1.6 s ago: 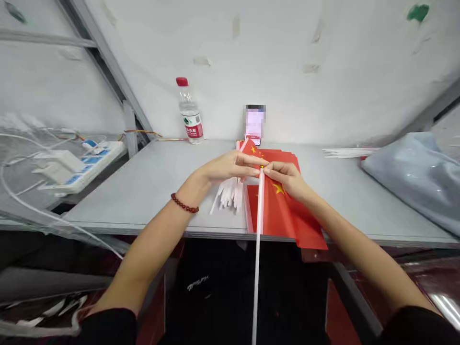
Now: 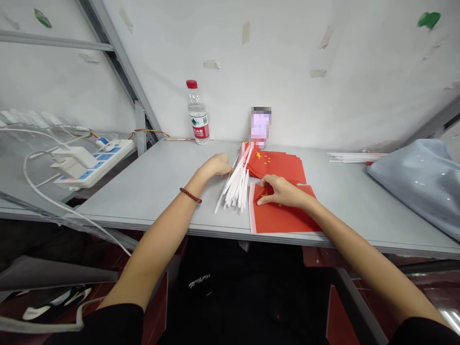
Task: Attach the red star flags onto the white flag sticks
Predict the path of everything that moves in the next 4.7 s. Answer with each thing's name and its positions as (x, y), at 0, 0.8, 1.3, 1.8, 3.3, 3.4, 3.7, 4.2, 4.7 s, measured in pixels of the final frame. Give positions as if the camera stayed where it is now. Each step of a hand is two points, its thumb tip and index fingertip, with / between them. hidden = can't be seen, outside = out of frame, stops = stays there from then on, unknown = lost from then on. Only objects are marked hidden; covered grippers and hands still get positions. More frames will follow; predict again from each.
red star flag: (284, 211) (284, 214) (284, 218) (284, 220) (285, 224) stops
white flag stick: (226, 187) (217, 149) (239, 149) (243, 151) (247, 151) stops
left hand: (232, 174)/(227, 176) (224, 142)/(218, 142) (246, 144)/(245, 150) (252, 147)/(246, 154) (256, 148)/(250, 155) stops
right hand: (257, 202)/(262, 191) (257, 191)/(260, 195) (256, 199)/(255, 199) (257, 202)/(255, 202) stops

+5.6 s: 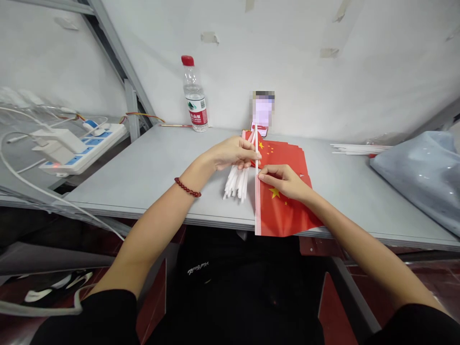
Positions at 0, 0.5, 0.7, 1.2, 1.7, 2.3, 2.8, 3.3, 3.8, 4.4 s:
red star flag: (286, 208) (286, 214) (289, 201) (291, 201) (288, 205) (293, 195) (282, 187) (285, 201) (292, 195) (288, 197)
white flag stick: (257, 172) (255, 183) (257, 211) (278, 249) (275, 250) (264, 228) (250, 218) (251, 180) (201, 148) (224, 171)
left hand: (262, 160)/(257, 161) (253, 141)/(254, 125) (260, 150)/(264, 148) (255, 148)/(257, 154) (249, 138)/(249, 146) (262, 156)/(259, 164) (259, 153)/(255, 159) (255, 142)/(249, 149) (214, 117)/(215, 127) (227, 166)/(224, 165)
right hand: (259, 177)/(262, 185) (257, 184)/(261, 191) (262, 167)/(265, 176) (263, 153)/(269, 162) (249, 174)/(263, 186) (263, 153)/(273, 167) (258, 154)/(266, 166) (250, 178)/(268, 179) (261, 175)/(278, 176) (270, 186)/(277, 184)

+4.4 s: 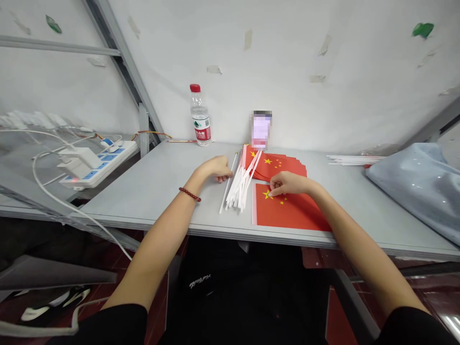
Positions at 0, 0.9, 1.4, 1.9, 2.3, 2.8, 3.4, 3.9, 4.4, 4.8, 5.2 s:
red star flag: (280, 166) (280, 166) (273, 161) (284, 174) (296, 170) (295, 194) (291, 206) (304, 217) (295, 208) (292, 207) (287, 203)
white flag stick: hidden hidden (255, 168) (256, 163) (272, 152) (264, 168) (259, 186) (218, 169) (224, 180) (221, 182) (217, 194)
white flag stick: (228, 183) (222, 193) stops
left hand: (231, 178)/(228, 177) (247, 160)/(242, 169) (260, 168)/(250, 177) (259, 169)/(247, 174) (259, 163)/(253, 172) (264, 181)/(253, 183) (267, 175)/(274, 172) (228, 162)/(230, 161) (231, 174)/(227, 175) (233, 169)/(228, 172) (264, 169)/(258, 174)
right hand: (271, 197)/(278, 195) (247, 179)/(257, 189) (249, 179)/(260, 189) (297, 139)/(304, 133) (309, 137)/(312, 148) (278, 161)/(281, 165) (263, 187)/(280, 189) (274, 200)/(283, 201) (265, 185)/(275, 189) (263, 183)/(276, 188) (264, 172)/(272, 177)

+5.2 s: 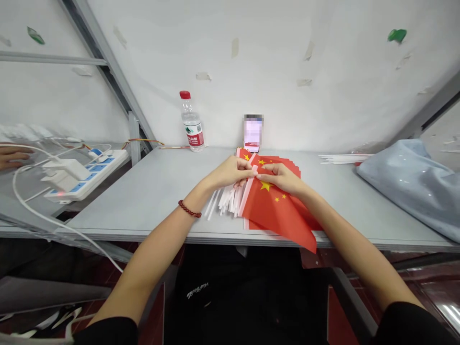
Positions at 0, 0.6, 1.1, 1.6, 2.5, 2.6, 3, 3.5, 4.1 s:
red star flag: hidden (275, 167) (266, 156) (284, 168) (299, 204) (302, 211) (311, 219) (296, 206) (281, 196)
white flag stick: hidden hidden (240, 165) (274, 158) (266, 178) (265, 186) (208, 160) (219, 186) hidden
left hand: (257, 172)/(252, 177) (243, 181)/(233, 177) (244, 166)/(238, 172) (258, 173)/(248, 176) (259, 200)/(273, 166) (263, 196)/(274, 175) (213, 151)/(216, 150) (219, 171)/(222, 171) (251, 174)/(246, 179)
right hand: (258, 175)/(266, 180) (278, 187)/(281, 186) (278, 190)/(278, 190) (302, 140)/(301, 142) (266, 173)/(275, 180) (263, 184)/(279, 188) (275, 193)/(285, 195) (268, 180)/(279, 186) (271, 175)/(276, 180)

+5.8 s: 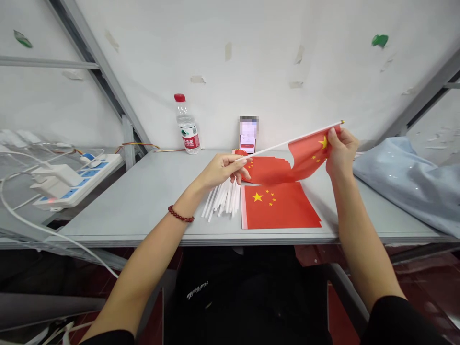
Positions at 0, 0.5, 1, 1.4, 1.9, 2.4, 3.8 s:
red star flag: (310, 155) (317, 172) (300, 205) (314, 227) (307, 221) (305, 218) (279, 204)
white flag stick: (286, 144) (279, 149) (261, 180) (235, 167) (202, 192) (213, 190) (211, 196)
left hand: (248, 160)/(254, 162) (245, 164)/(254, 159) (254, 195)/(265, 171) (227, 154)/(229, 152) (213, 179)/(219, 176) (218, 178)/(223, 172) (228, 170)/(229, 170)
right hand: (331, 127)/(328, 138) (316, 136)/(321, 145) (264, 178)/(274, 183) (269, 207)/(279, 206) (268, 198)/(281, 200) (264, 193)/(278, 195) (273, 189)/(275, 191)

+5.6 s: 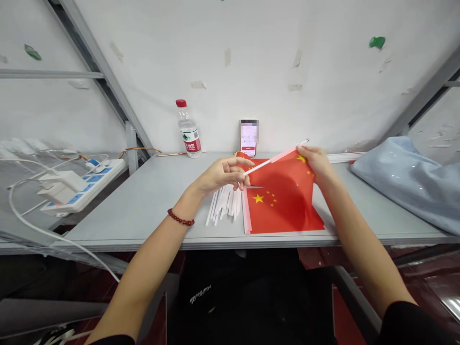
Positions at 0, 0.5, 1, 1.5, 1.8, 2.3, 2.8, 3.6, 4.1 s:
red star flag: (289, 182) (295, 217) (300, 217) (296, 212) (296, 213) (288, 217) (280, 209) stops
white flag stick: (264, 164) (256, 191) (204, 171) (213, 191) (216, 191) hidden hidden hidden hidden
left hand: (248, 178)/(254, 167) (255, 199)/(267, 186) (212, 163)/(213, 162) (220, 182)/(222, 175) (221, 184)/(222, 175) (257, 184)/(253, 189) (241, 176)/(237, 184) (230, 182)/(219, 185) (234, 183)/(224, 187)
right hand: (295, 146)/(297, 157) (258, 195)/(267, 198) (263, 200)/(274, 200) (261, 192)/(272, 194) (260, 192)/(269, 196) (256, 192)/(272, 194) (279, 194)/(277, 189) (286, 192)/(282, 190) (283, 191)/(281, 189)

